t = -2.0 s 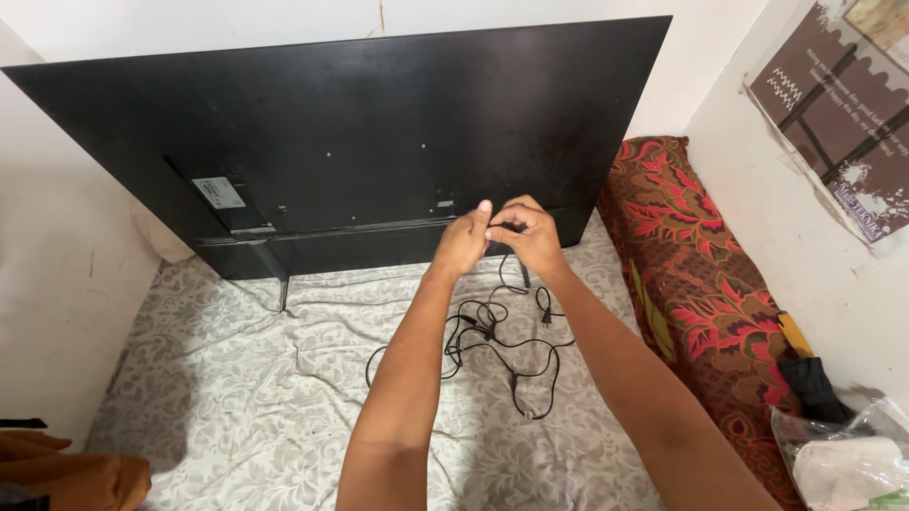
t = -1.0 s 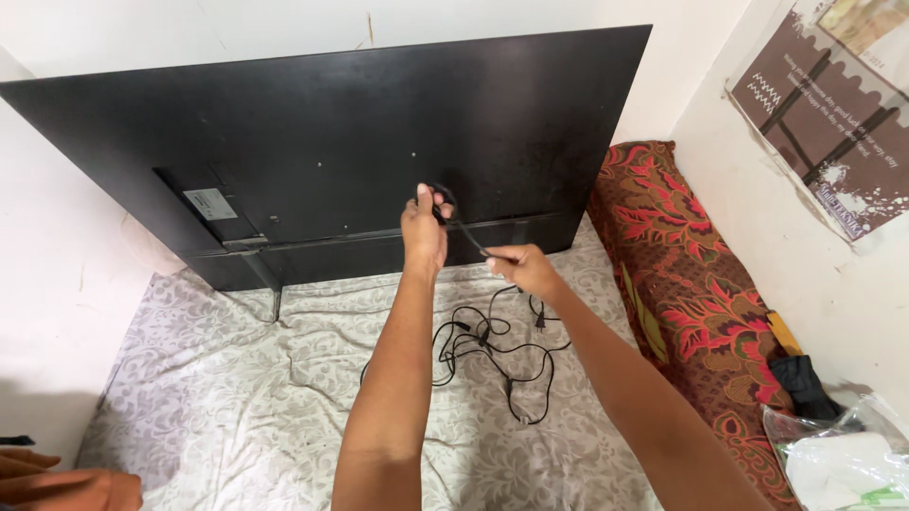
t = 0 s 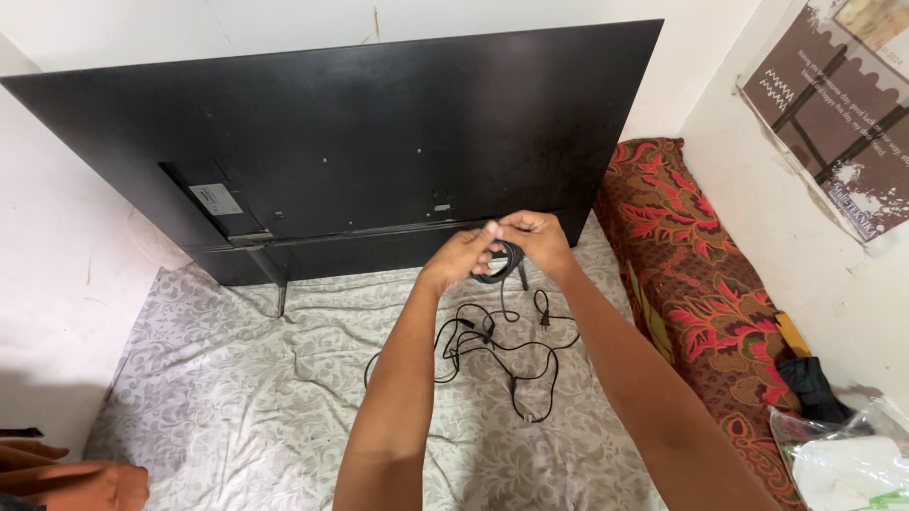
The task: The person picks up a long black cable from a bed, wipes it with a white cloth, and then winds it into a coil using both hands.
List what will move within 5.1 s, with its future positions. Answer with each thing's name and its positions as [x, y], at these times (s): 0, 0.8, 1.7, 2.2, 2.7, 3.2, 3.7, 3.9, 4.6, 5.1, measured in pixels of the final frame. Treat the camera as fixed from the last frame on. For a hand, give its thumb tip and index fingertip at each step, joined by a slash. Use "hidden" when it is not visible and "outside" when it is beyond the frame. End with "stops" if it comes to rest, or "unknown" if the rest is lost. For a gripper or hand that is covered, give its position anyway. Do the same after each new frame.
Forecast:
long black cable: [496, 261] [451, 178] [504, 232] [445, 183] [497, 230] [507, 225] [454, 207] [459, 190] [500, 244] [496, 231]
left hand: [492, 222]/[503, 243] [465, 183]/[455, 177] [494, 197]/[501, 225] [429, 170]/[441, 176] [488, 193]/[488, 223] [493, 195]/[496, 219] [438, 174]/[447, 185] [476, 193]/[457, 190] [512, 226]/[495, 241] [474, 192]/[481, 222]
right hand: [499, 227]/[498, 224] [479, 235]/[476, 223] [512, 198]/[502, 214] [485, 248]/[481, 236] [494, 224]/[495, 212] [522, 210]/[515, 208] [488, 255]/[481, 240] [483, 247]/[485, 240] [510, 227]/[507, 218] [516, 246]/[509, 232]

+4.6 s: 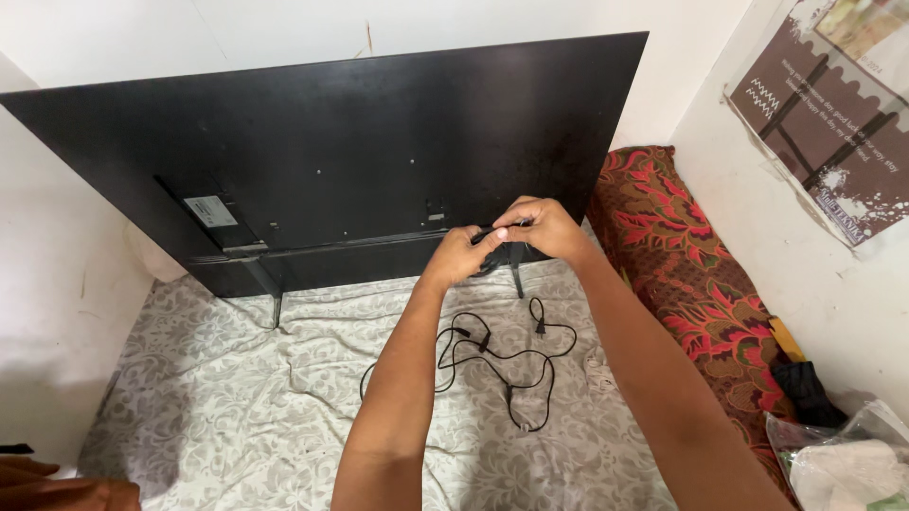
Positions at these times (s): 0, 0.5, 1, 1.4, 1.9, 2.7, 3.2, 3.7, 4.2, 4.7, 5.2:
long black cable: [491, 251] [487, 238] [466, 217] [467, 216] [480, 205] [512, 215] [483, 213] [485, 214] [477, 215] [481, 214] [489, 217]
left hand: [503, 233]/[487, 249] [465, 201]/[472, 229] [449, 195]/[456, 219] [444, 201]/[454, 211] [458, 204]/[468, 213] [487, 213]/[500, 223] [453, 209]/[468, 218] [471, 210]/[476, 218] [444, 211]/[460, 220] [449, 213]/[467, 222] [464, 220]/[486, 229]
right hand: [500, 234]/[498, 225] [507, 253]/[500, 239] [489, 260]/[485, 252] [484, 244]/[485, 231] [487, 229]/[489, 221] [508, 224]/[514, 216] [493, 237]/[489, 234] [492, 242]/[488, 246] [495, 242]/[492, 232] [495, 241]/[490, 233] [504, 233]/[495, 235]

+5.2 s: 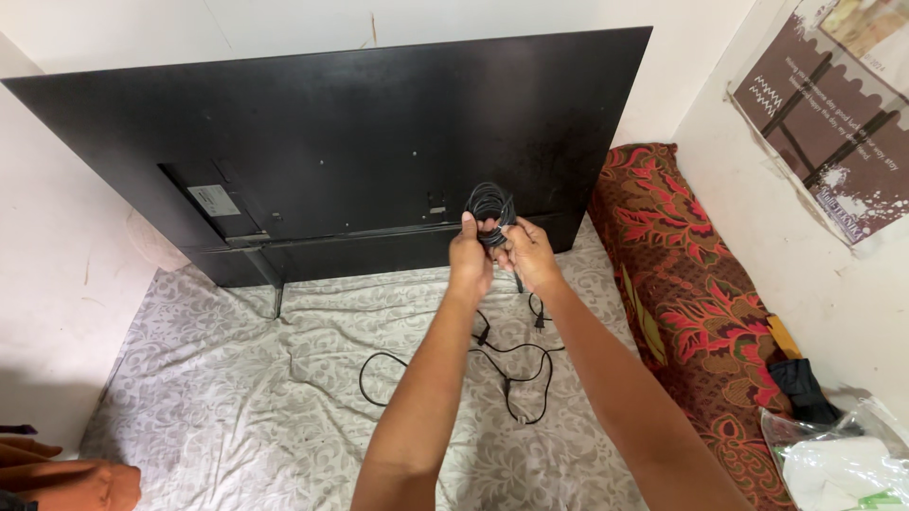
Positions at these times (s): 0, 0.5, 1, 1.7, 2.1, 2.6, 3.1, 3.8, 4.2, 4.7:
long black cable: [490, 212] [482, 240] [490, 238] [487, 245] [492, 252] [513, 250] [524, 247] [519, 244] [524, 258] [519, 261]
left hand: [465, 214]/[487, 223] [458, 205]/[470, 228] [472, 207]/[482, 228] [480, 212]/[483, 211] [493, 220]/[491, 242] [501, 215]/[507, 241] [508, 204]/[517, 236] [492, 227]/[498, 247] [504, 219]/[519, 233] [505, 228]/[512, 223]
right hand: [504, 228]/[495, 229] [504, 239]/[492, 242] [509, 238]/[496, 236] [497, 238]/[489, 235] [505, 237]/[498, 235] [537, 224]/[523, 235] [540, 233]/[525, 249] [565, 207]/[564, 209] [545, 216]/[545, 217] [542, 216]/[536, 215]

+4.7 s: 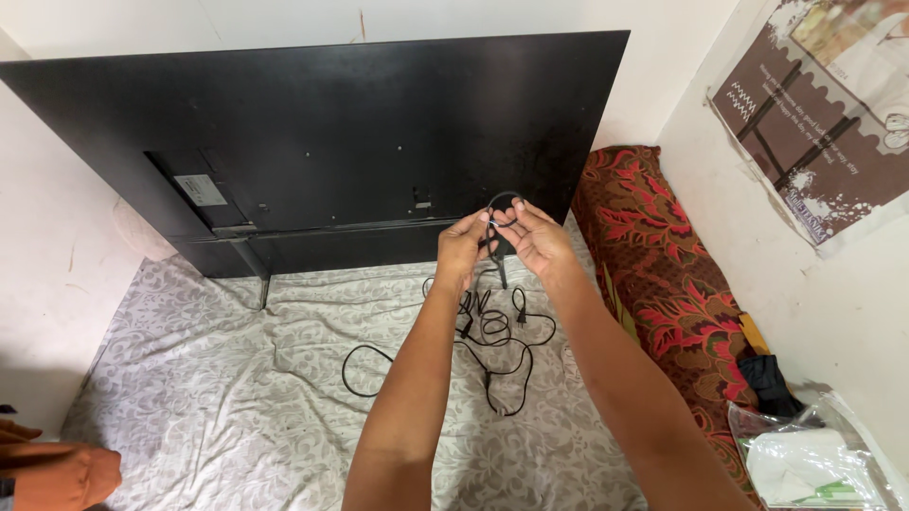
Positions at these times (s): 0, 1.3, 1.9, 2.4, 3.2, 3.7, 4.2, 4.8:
long black cable: [497, 247] [488, 247] [495, 256] [475, 243] [483, 240] [480, 246] [479, 223] [482, 235]
left hand: [484, 214]/[491, 210] [468, 221]/[447, 208] [467, 229]/[463, 226] [453, 202]/[463, 215] [465, 213]/[468, 230] [468, 212]/[485, 232] [458, 195]/[468, 208] [469, 205]/[459, 214]
right hand: [520, 203]/[514, 202] [479, 220]/[471, 218] [484, 234]/[483, 235] [474, 236]/[467, 231] [475, 224]/[478, 213] [481, 218]/[472, 216] [484, 206]/[476, 216] [480, 224]/[479, 220]

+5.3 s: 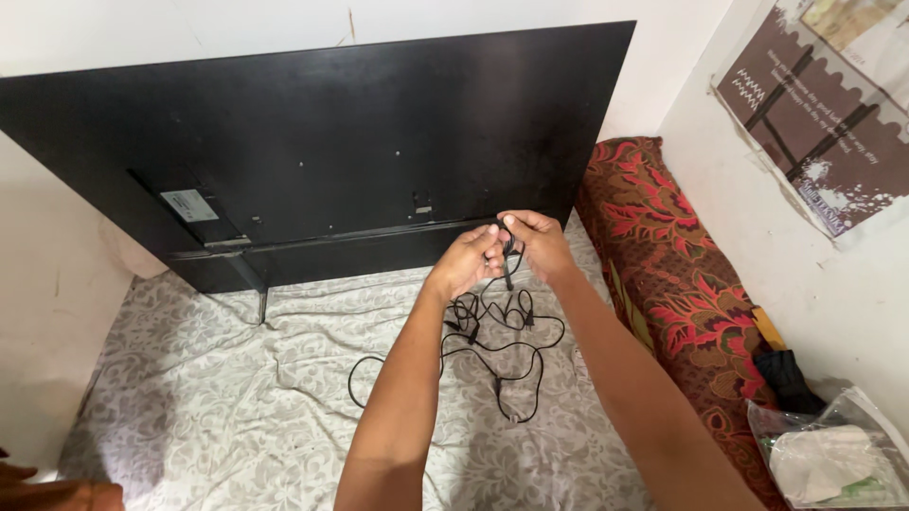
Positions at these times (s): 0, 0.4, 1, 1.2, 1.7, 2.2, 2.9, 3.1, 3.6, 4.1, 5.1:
long black cable: [508, 247] [482, 222] [481, 244] [490, 245] [487, 240] [438, 202] [484, 249] [487, 239] [471, 215] [461, 223] [499, 231]
left hand: [495, 225]/[504, 240] [465, 205]/[478, 215] [464, 221]/[462, 238] [470, 220]/[480, 242] [475, 217]/[488, 227] [443, 193]/[451, 199] [474, 206]/[487, 242] [473, 212]/[489, 232] [447, 199]/[461, 208] [474, 221]/[461, 222] [486, 222]/[497, 230]
right hand: [510, 219]/[501, 217] [500, 223]/[491, 218] [483, 234]/[482, 229] [486, 223]/[483, 219] [494, 210]/[484, 209] [463, 265]/[462, 250] [481, 224]/[476, 221] [487, 215]/[483, 215] [499, 214]/[484, 221] [473, 254]/[471, 244] [506, 205]/[496, 215]

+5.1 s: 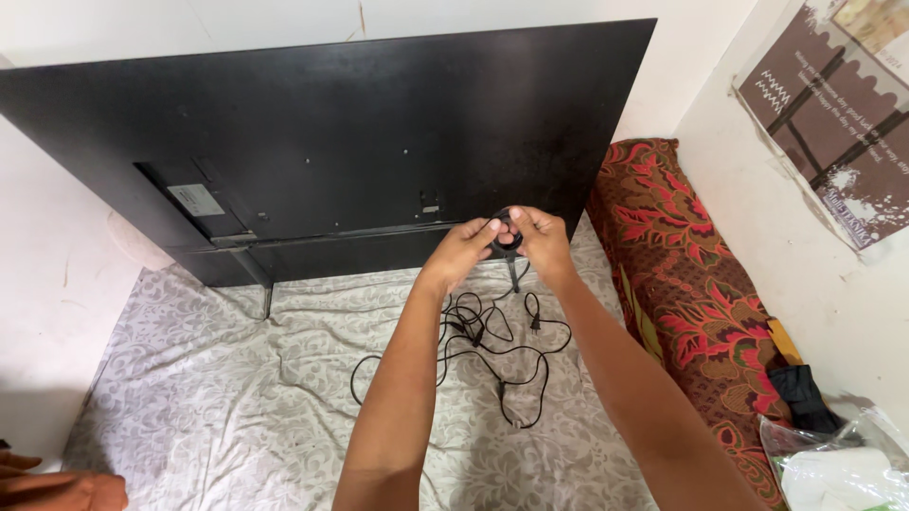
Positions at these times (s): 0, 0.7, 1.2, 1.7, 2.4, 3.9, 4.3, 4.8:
long black cable: [506, 234] [489, 207] [452, 212] [507, 240] [464, 202] [495, 230] [438, 200] [489, 245]
left hand: [494, 224]/[504, 233] [467, 193]/[487, 205] [470, 218]/[456, 220] [493, 215]/[504, 238] [447, 187]/[460, 189] [483, 214]/[497, 221] [448, 202]/[452, 206] [468, 220]/[480, 253]
right hand: [514, 208]/[503, 218] [512, 215]/[501, 213] [485, 260]/[473, 247] [506, 218]/[498, 217] [498, 233]/[490, 222] [508, 207]/[497, 206] [476, 263]/[471, 251] [484, 235]/[482, 231]

